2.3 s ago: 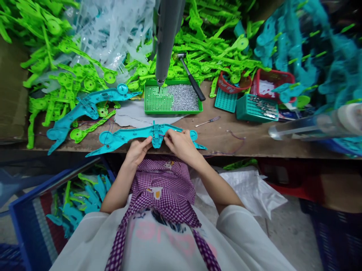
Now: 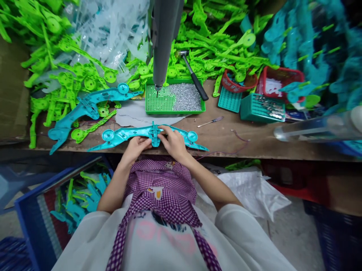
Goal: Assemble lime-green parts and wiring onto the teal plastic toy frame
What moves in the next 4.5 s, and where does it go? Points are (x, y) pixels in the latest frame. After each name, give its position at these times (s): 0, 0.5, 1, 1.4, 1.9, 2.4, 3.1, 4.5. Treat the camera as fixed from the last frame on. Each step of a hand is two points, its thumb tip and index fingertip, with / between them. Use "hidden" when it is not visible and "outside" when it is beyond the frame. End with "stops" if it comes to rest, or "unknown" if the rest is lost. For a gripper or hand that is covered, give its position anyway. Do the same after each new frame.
teal plastic toy bow frame: (154, 134) (152, 134) (153, 133) (152, 133) (152, 134) (151, 133) (153, 134) (168, 132)
left hand: (154, 141)/(152, 137) (147, 132)/(150, 133) (141, 131)/(139, 132) (141, 133)/(137, 132) (139, 133)/(133, 133) (139, 134)/(133, 134) (129, 135)/(128, 134) (106, 116)/(101, 117)
right hand: (159, 134)/(156, 127) (156, 133)/(155, 131) (164, 144)/(164, 130) (159, 131)/(159, 131) (157, 134)/(157, 133) (157, 133)/(156, 129) (176, 156)/(175, 157) (188, 140)/(194, 132)

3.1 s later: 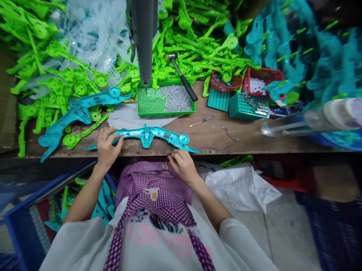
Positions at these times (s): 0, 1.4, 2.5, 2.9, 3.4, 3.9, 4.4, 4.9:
teal plastic toy bow frame: (147, 135) (161, 133) (164, 132) (164, 128) (168, 132) (168, 132) (169, 133) (162, 132)
thin red and black wire: hidden (104, 127) (120, 126) (106, 131) (102, 136) (103, 131) (102, 135) (97, 136)
left hand: (122, 137)/(122, 137) (97, 120)/(93, 121) (113, 127)/(108, 126) (93, 130)/(98, 127) (92, 132)/(93, 133) (107, 127)/(107, 126) (102, 134)/(106, 131) (75, 105)/(78, 105)
right hand: (169, 156)/(168, 158) (180, 140)/(186, 132) (176, 127)/(176, 128) (190, 128)/(192, 130) (194, 130)/(195, 133) (194, 130)/(195, 132) (194, 131)/(194, 132) (167, 138)/(165, 135)

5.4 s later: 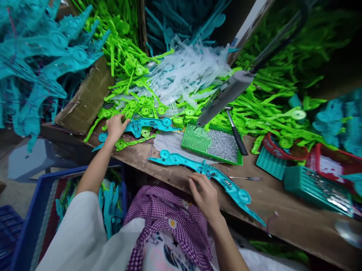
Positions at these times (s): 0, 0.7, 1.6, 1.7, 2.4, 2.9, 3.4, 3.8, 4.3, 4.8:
teal plastic toy bow frame: (204, 170) (204, 170) (204, 170) (204, 170) (204, 170) (206, 172) (206, 171) (208, 171) (214, 170) (210, 172)
lime-green plastic arm with round hub: hidden (174, 175) (169, 172) (177, 163) (186, 157) (167, 146) (162, 147) stops
left hand: (129, 120)/(125, 117) (157, 160)/(167, 161) (153, 164)/(155, 162) (154, 164)/(155, 161) (148, 181)/(156, 179) (158, 165)/(162, 160) (161, 169)/(161, 166) (159, 167)/(158, 167) stops
right hand: (191, 180)/(187, 178) (187, 184)/(183, 172) (193, 176)/(197, 179) (194, 173)/(197, 175) (206, 171)/(208, 173) (178, 151)/(177, 148) (170, 155)/(170, 153) (170, 155)/(170, 154) unknown

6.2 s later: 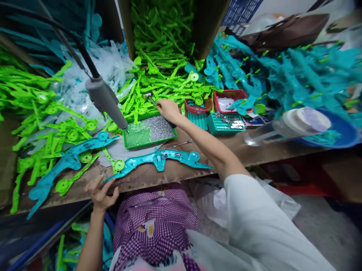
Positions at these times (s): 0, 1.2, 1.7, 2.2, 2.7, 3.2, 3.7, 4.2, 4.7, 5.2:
teal plastic toy bow frame: (159, 159) (157, 155) (149, 162) (149, 161) (151, 165) (163, 166) (177, 162) stops
lime-green plastic arm with round hub: (112, 160) (112, 160) (112, 160) (112, 160) (112, 160) (112, 160) (112, 160) (112, 160) (112, 160) (114, 168)
lime-green plastic arm with round hub: hidden (203, 151) (195, 150) (193, 150) (196, 156) stops
thin red and black wire: (96, 177) (96, 177) (96, 177) (96, 177) (97, 177) (98, 177) (98, 177) (102, 173) (103, 170) (102, 169)
left hand: (113, 185)/(112, 179) (188, 167)/(191, 153) (181, 171)/(183, 159) (181, 171)/(183, 158) (132, 186)/(129, 179) (106, 174)/(106, 175) (91, 179)/(91, 178) (110, 180)/(112, 179) (117, 175)/(120, 174) (125, 176)/(127, 168)
right hand: (153, 108)/(152, 107) (204, 171)/(197, 167) (194, 169)/(190, 165) (192, 167)/(187, 162) (160, 170)/(160, 158) (171, 167)/(171, 161) (184, 167)/(183, 161) (105, 193)/(97, 173) (118, 182)/(124, 184) (113, 159)/(117, 160)

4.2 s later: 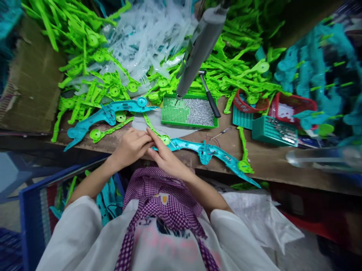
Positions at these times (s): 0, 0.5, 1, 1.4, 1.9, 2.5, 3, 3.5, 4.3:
lime-green plastic arm with round hub: (154, 131) (154, 131) (150, 135) (147, 135) stops
thin red and black wire: (139, 135) (135, 132) (131, 130) (129, 135) (128, 135) (129, 137) (129, 137) (127, 138) (127, 142)
left hand: (152, 142)/(151, 143) (154, 141)/(154, 142) (155, 146)/(158, 140) (155, 146)/(157, 141) (155, 146)/(156, 142) (155, 146)/(157, 141) (155, 146)/(157, 141) (155, 146)/(157, 142) (143, 123)/(145, 122)
right hand: (149, 152)/(144, 131) (157, 148)/(158, 151) (152, 126)/(154, 129) (144, 123)/(145, 125) (146, 123)/(146, 124) (145, 124)/(148, 126) (147, 124)/(147, 123) (146, 124)/(147, 122) (144, 133)/(145, 134)

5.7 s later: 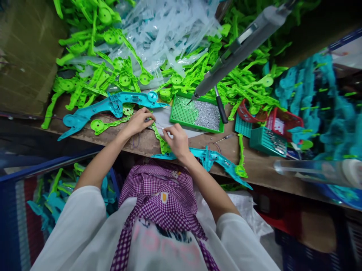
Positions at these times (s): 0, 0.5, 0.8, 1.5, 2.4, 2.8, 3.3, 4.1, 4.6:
thin red and black wire: (137, 139) (138, 137) (137, 137) (136, 138) (135, 141) (136, 140) (139, 140) (149, 134) (150, 134)
left hand: (153, 121)/(155, 120) (153, 121)/(155, 120) (153, 121)/(155, 120) (153, 121)/(155, 120) (153, 121)/(155, 120) (153, 121)/(155, 120) (159, 137)/(159, 133) (155, 130)/(154, 131) (156, 128)/(154, 128)
right hand: (164, 130)/(162, 133) (160, 136)/(157, 137) (160, 136)/(158, 136) stops

